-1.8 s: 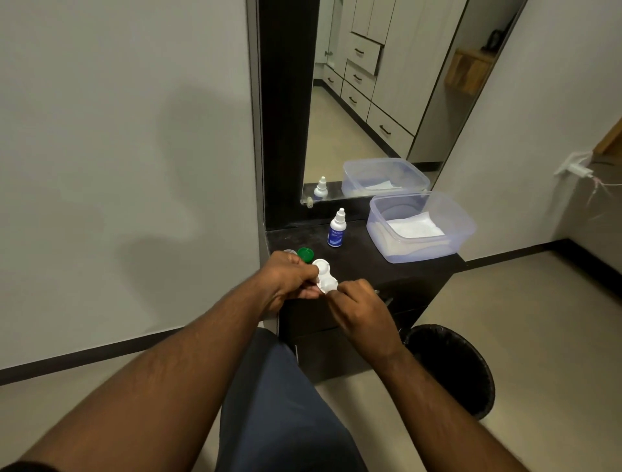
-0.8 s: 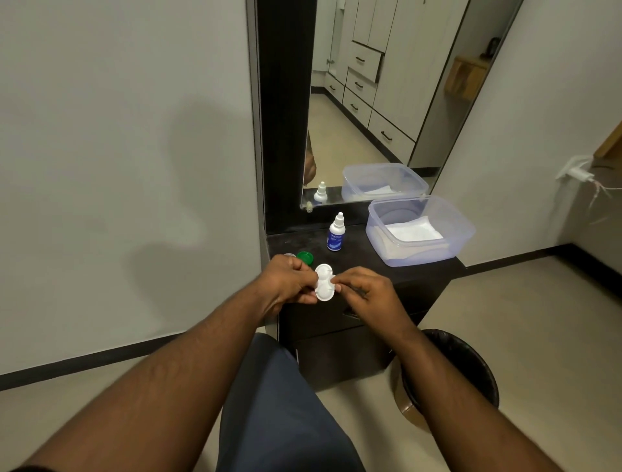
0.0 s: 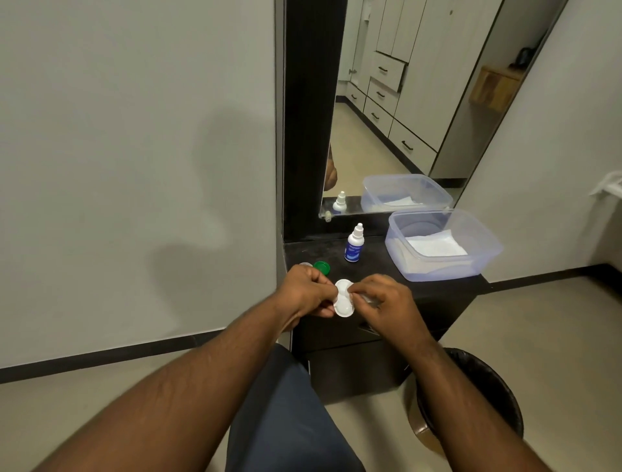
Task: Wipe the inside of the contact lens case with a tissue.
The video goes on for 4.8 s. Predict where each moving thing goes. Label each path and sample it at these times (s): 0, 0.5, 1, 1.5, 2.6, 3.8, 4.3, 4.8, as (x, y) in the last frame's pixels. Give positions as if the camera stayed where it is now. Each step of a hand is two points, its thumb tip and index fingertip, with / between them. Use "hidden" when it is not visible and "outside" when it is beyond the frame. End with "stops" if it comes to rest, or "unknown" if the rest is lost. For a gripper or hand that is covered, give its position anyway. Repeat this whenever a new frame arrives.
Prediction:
small white tissue: (350, 295) (366, 300) hidden hidden (350, 293) (347, 298) (350, 292) (378, 316)
left hand: (335, 300)/(336, 296) (334, 298)/(333, 293) (335, 298)/(335, 293) (336, 297)/(335, 290) (336, 298)/(329, 282) (334, 301)/(328, 278) (335, 300)/(329, 285) (333, 301)/(326, 291)
right hand: (353, 298)/(349, 289) (351, 302)/(349, 296) (346, 296)/(343, 291) (335, 289)/(330, 284) (352, 288)/(342, 283) (340, 285)/(334, 288) (352, 286)/(342, 284) (360, 294)/(353, 292)

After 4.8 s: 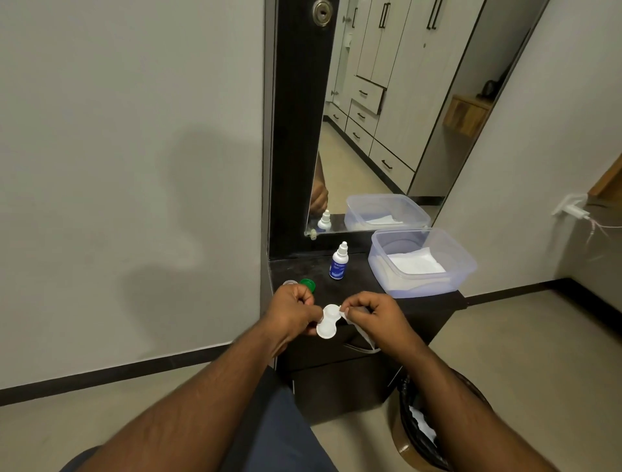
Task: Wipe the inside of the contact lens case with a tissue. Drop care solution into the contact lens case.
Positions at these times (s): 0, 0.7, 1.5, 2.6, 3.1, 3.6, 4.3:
white contact lens case: (328, 321) (328, 322) (331, 329) (327, 316) (319, 301) (312, 310) hidden
small white tissue: (363, 333) (361, 326) (354, 318) (364, 319) (363, 319) (345, 337) (383, 346)
left hand: (319, 318)/(312, 309) (319, 319)/(313, 310) (323, 322)/(319, 313) (320, 315)/(314, 304) (309, 300)/(319, 290) (295, 300)/(314, 289) (349, 316)/(359, 295)
right hand: (346, 311)/(338, 309) (343, 307)/(337, 305) (338, 310)/(327, 313) (349, 306)/(339, 311) (346, 301)/(336, 301) (325, 315)/(315, 314) (379, 330)/(374, 320)

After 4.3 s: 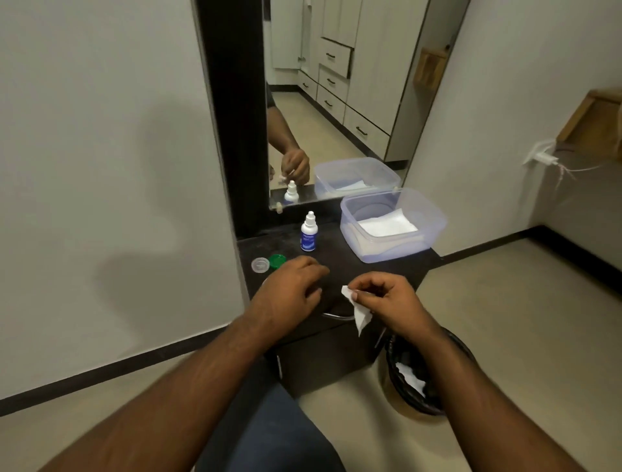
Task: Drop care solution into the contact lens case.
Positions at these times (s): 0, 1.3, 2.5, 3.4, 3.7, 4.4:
small white bottle cap: (310, 217) (310, 217) (308, 219) (309, 218) (308, 218) (284, 219)
left hand: (322, 286)/(330, 264) (297, 230)/(304, 220) (319, 225)/(305, 189) (318, 222)/(313, 210) (325, 214)/(306, 215) (291, 221)/(287, 213)
right hand: (354, 296)/(348, 287) (329, 255)/(329, 240) (306, 244)/(303, 237) (303, 239)/(304, 230) (304, 242)/(307, 235) (296, 238)/(305, 226)

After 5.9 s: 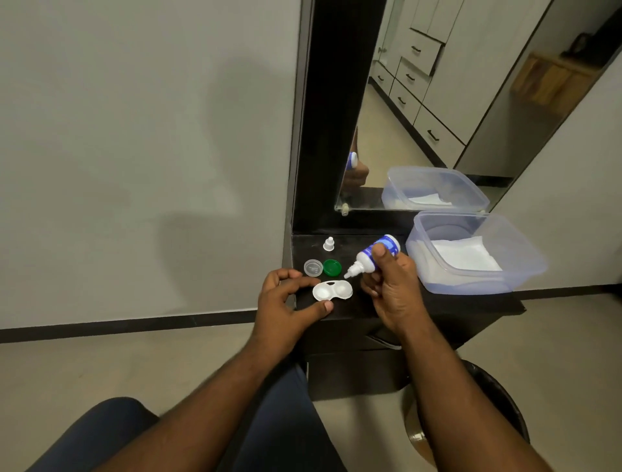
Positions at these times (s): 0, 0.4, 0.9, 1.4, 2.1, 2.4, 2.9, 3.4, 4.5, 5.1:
solution bottle with blue label: (374, 255) (356, 257) (350, 258) (353, 257) (351, 258) (356, 256) (353, 258) (351, 259) (358, 252) (370, 255)
right hand: (370, 239)/(368, 258) (341, 254)/(345, 254) (333, 257)/(338, 256) (338, 255)/(345, 252) (333, 258)/(338, 256) (342, 253)/(348, 252) (336, 257)/(341, 256) (334, 258)/(340, 256) (347, 246)/(348, 251) (364, 243)/(363, 246)

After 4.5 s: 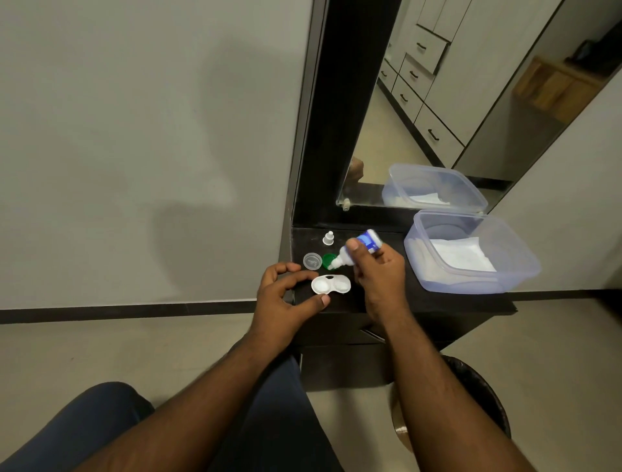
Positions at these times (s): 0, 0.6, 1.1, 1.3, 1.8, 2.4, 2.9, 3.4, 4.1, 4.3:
solution bottle with blue label: (359, 247) (371, 250) (372, 250) (375, 249) (370, 251) (371, 251) (382, 247) (379, 244) (373, 247) (371, 247)
small white bottle cap: (328, 238) (328, 238) (328, 238) (328, 238) (328, 238) (328, 238) (328, 238) (330, 236) (366, 219) (366, 221)
left hand: (326, 298)/(317, 273) (325, 298)/(318, 273) (324, 298)/(318, 274) (324, 298)/(318, 274) (324, 298)/(318, 274) (324, 298)/(318, 274) (324, 300)/(315, 273) (341, 239)/(333, 218) (370, 213)/(366, 213) (370, 218)/(370, 215)
right hand: (348, 241)/(349, 246) (365, 238)/(364, 242) (365, 237)/(366, 241) (367, 237)/(367, 243) (360, 241)/(362, 244) (359, 244)/(363, 247) (373, 238)/(375, 240) (365, 251)/(387, 241) (359, 254)/(373, 234) (359, 253)/(373, 235)

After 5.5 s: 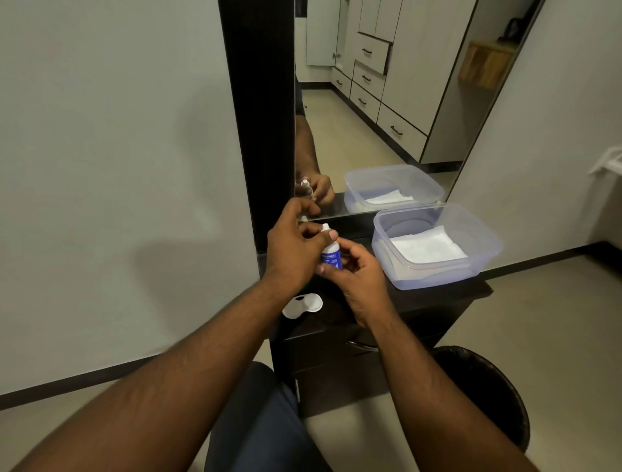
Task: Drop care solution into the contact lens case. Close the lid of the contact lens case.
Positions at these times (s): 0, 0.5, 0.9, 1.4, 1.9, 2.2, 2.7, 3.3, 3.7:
small white bottle cap: (326, 231) (328, 233) (338, 233) (326, 237) stops
clear round lens case lid: (281, 286) (281, 286) (281, 286) (282, 285) (276, 274) (280, 280) (290, 307) stops
left hand: (332, 228)/(319, 209) (331, 234)/(322, 219) (302, 227)/(306, 193) (291, 293)/(291, 266) (279, 274)/(288, 258) (278, 279)/(280, 270) (296, 314)/(295, 287) (304, 310)/(293, 299) (300, 314)/(296, 300)
right hand: (319, 265)/(328, 239) (321, 266)/(323, 246) (322, 259)/(331, 235) (320, 269)/(339, 236) (309, 321)/(308, 285) (309, 319)/(306, 289) (309, 317)/(307, 295) stops

